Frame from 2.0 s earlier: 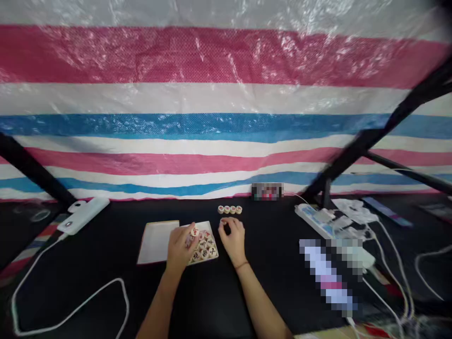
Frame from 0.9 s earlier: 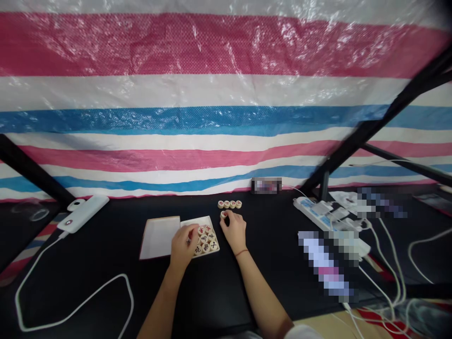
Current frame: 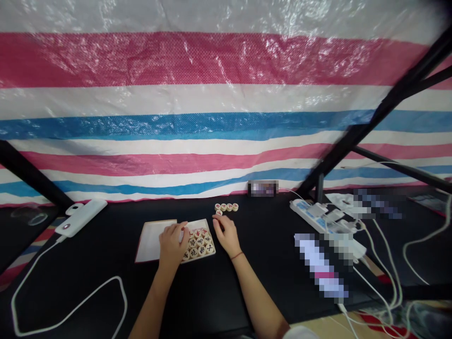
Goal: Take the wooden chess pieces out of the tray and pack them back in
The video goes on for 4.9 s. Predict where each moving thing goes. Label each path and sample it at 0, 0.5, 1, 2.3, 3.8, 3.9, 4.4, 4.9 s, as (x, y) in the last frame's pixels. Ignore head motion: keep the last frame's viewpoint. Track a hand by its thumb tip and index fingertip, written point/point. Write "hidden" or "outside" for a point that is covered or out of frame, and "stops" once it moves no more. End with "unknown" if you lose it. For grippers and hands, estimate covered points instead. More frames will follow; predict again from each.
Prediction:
round wooden chess piece: hidden hidden (209, 224) (225, 217) hidden hidden hidden hidden
round wooden chess piece: hidden hidden hidden hidden hidden hidden (201, 225) (226, 215)
left hand: (186, 229)/(188, 224) (191, 233)/(190, 236) (204, 221)/(205, 220) (192, 223)/(195, 215) (200, 229)/(197, 235) (198, 231)/(197, 234) (199, 226)/(199, 223) (191, 219)/(189, 215)
right hand: (216, 220)/(212, 218) (207, 225)/(204, 231) (210, 227)/(208, 220) (230, 217)/(231, 211) (206, 225)/(205, 232) (206, 224)/(205, 231) (204, 231)/(202, 224) (226, 219)/(227, 216)

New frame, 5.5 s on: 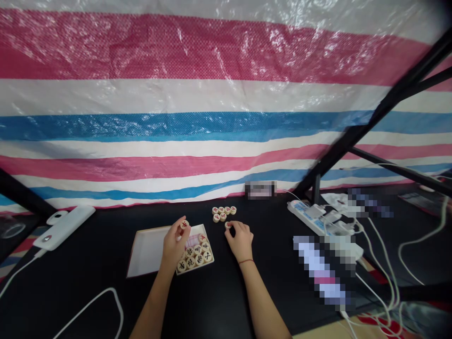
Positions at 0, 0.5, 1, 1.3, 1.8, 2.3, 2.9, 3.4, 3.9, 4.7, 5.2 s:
round wooden chess piece: (184, 225) (191, 229) (200, 233) (234, 219) (231, 217) stops
round wooden chess piece: hidden hidden hidden hidden hidden hidden hidden hidden hidden (204, 231) (240, 221)
left hand: (187, 227)/(185, 218) (194, 231)/(193, 222) (196, 238)/(202, 227) (200, 236)/(201, 226) (197, 236)/(200, 230) (196, 235)/(199, 230) (196, 235)/(200, 231) (187, 232)/(189, 231) (187, 237)/(192, 236) (202, 229)/(201, 229) (189, 226)/(187, 220)
right hand: (230, 229)/(228, 226) (232, 224)/(230, 219) (201, 238)/(200, 230) (234, 221)/(235, 215) (231, 221)/(228, 218) (231, 222)/(229, 218) (230, 220)/(229, 216) (217, 225)/(213, 223) (207, 233)/(200, 233) (205, 239)/(201, 228) (240, 223)/(241, 219)

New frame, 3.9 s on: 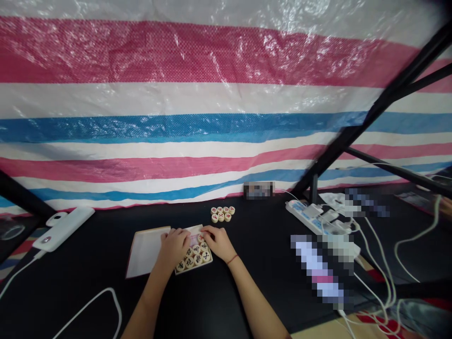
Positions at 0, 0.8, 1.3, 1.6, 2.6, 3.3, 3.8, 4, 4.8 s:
round wooden chess piece: hidden (202, 231) (239, 221) (236, 219) (234, 218) hidden hidden hidden hidden
round wooden chess piece: hidden hidden (183, 223) (184, 223) (202, 235) (235, 217) stops
left hand: (186, 237)/(191, 236) (201, 229)/(200, 229) (188, 226)/(185, 220) (189, 226)/(185, 218) (202, 238)/(204, 231) (198, 236)/(200, 225) (198, 236)/(201, 226) (198, 236)/(201, 227) (177, 252)/(178, 250)
right hand: (206, 233)/(199, 233) (204, 238)/(200, 228) (239, 223)/(239, 219) (236, 223)/(236, 221) (201, 241)/(201, 233) (236, 221)/(236, 218) (234, 220)/(235, 217) (235, 220)/(235, 216) (206, 236)/(200, 238)

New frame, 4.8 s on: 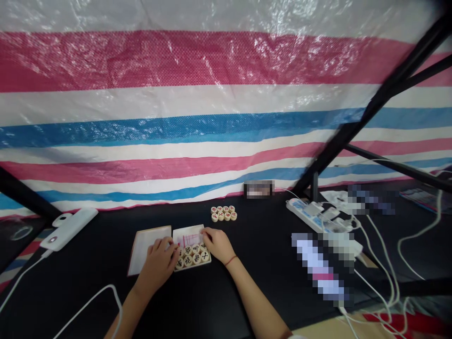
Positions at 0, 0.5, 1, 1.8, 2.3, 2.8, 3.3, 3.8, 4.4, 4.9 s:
round wooden chess piece: hidden hidden (198, 233) (214, 226) (214, 226) hidden hidden hidden hidden hidden
round wooden chess piece: hidden hidden hidden (196, 238) (218, 226) stops
left hand: (177, 251)/(178, 249) (182, 258)/(182, 256) (196, 233)/(197, 231) (193, 241)/(198, 230) (177, 234)/(178, 229) (177, 233)/(180, 232) (177, 230)/(179, 225) (179, 256)/(183, 255) (189, 251)/(187, 251) (194, 237)/(194, 235)
right hand: (205, 235)/(200, 237) (206, 236)/(199, 238) (201, 240)/(199, 231) (197, 244)/(198, 234) (219, 228)/(219, 222) (218, 229)/(216, 224) (218, 228)/(218, 221) (204, 238)/(200, 243) (203, 239)/(200, 241) (200, 246)/(200, 234)

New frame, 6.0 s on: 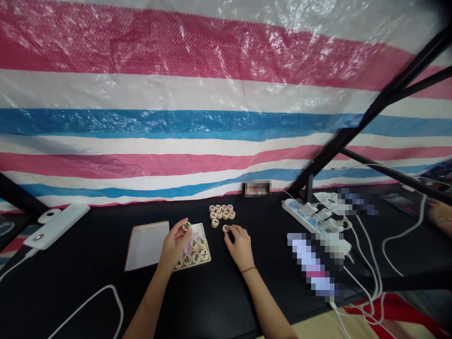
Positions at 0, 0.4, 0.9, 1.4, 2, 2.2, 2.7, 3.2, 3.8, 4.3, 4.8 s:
round wooden chess piece: (186, 226) (197, 234) (223, 224) stops
round wooden chess piece: hidden hidden hidden hidden hidden hidden hidden (206, 237) (229, 226) (229, 226) hidden
round wooden chess piece: hidden hidden hidden hidden hidden hidden hidden hidden (207, 242) (232, 224) (228, 222)
left hand: (190, 229)/(187, 220) (198, 238)/(198, 229) (200, 239)/(202, 229) (197, 237)/(202, 234) (193, 235)/(198, 234) (188, 233)/(193, 231) (196, 244)/(196, 248) (202, 235)/(201, 235) (206, 247)/(207, 235) (180, 244)/(181, 234) (178, 244)/(180, 236)
right hand: (228, 233)/(225, 229) (213, 237)/(210, 230) (222, 228)/(222, 221) (224, 227)/(222, 222) (224, 225)/(223, 220) (219, 230)/(217, 224) (198, 265)/(201, 237) (209, 242)/(208, 236) (212, 246)/(212, 236) (234, 226)/(232, 219) (229, 226)/(228, 221)

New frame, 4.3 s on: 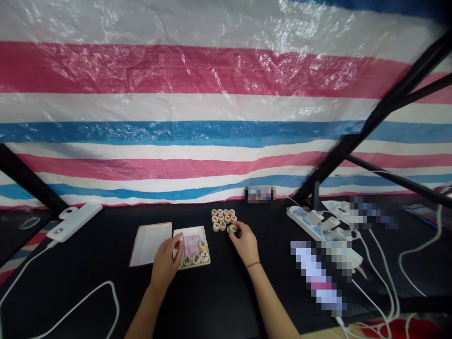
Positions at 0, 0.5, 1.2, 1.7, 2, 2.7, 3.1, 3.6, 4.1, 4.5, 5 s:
round wooden chess piece: hidden hidden hidden (204, 245) (209, 243) (237, 228) hidden hidden hidden hidden hidden
round wooden chess piece: hidden hidden hidden hidden (205, 240) (207, 243) (237, 226) stops
left hand: (181, 244)/(182, 235) (179, 244)/(182, 237) (198, 241)/(199, 242) (204, 246)/(204, 247) (209, 239)/(209, 240) (206, 248)/(209, 238) (193, 246)/(196, 240) (188, 247)/(191, 242) (179, 245)/(183, 237) (177, 258)/(180, 258) (181, 256)/(181, 253)
right hand: (234, 231)/(233, 224) (230, 230)/(229, 225) (200, 263)/(206, 238) (200, 265)/(203, 240) (208, 249)/(207, 241) (215, 244)/(217, 237) (238, 228)/(238, 225) (237, 229)/(237, 226) (227, 232)/(224, 227) (201, 238)/(203, 252) (204, 238)/(203, 245)

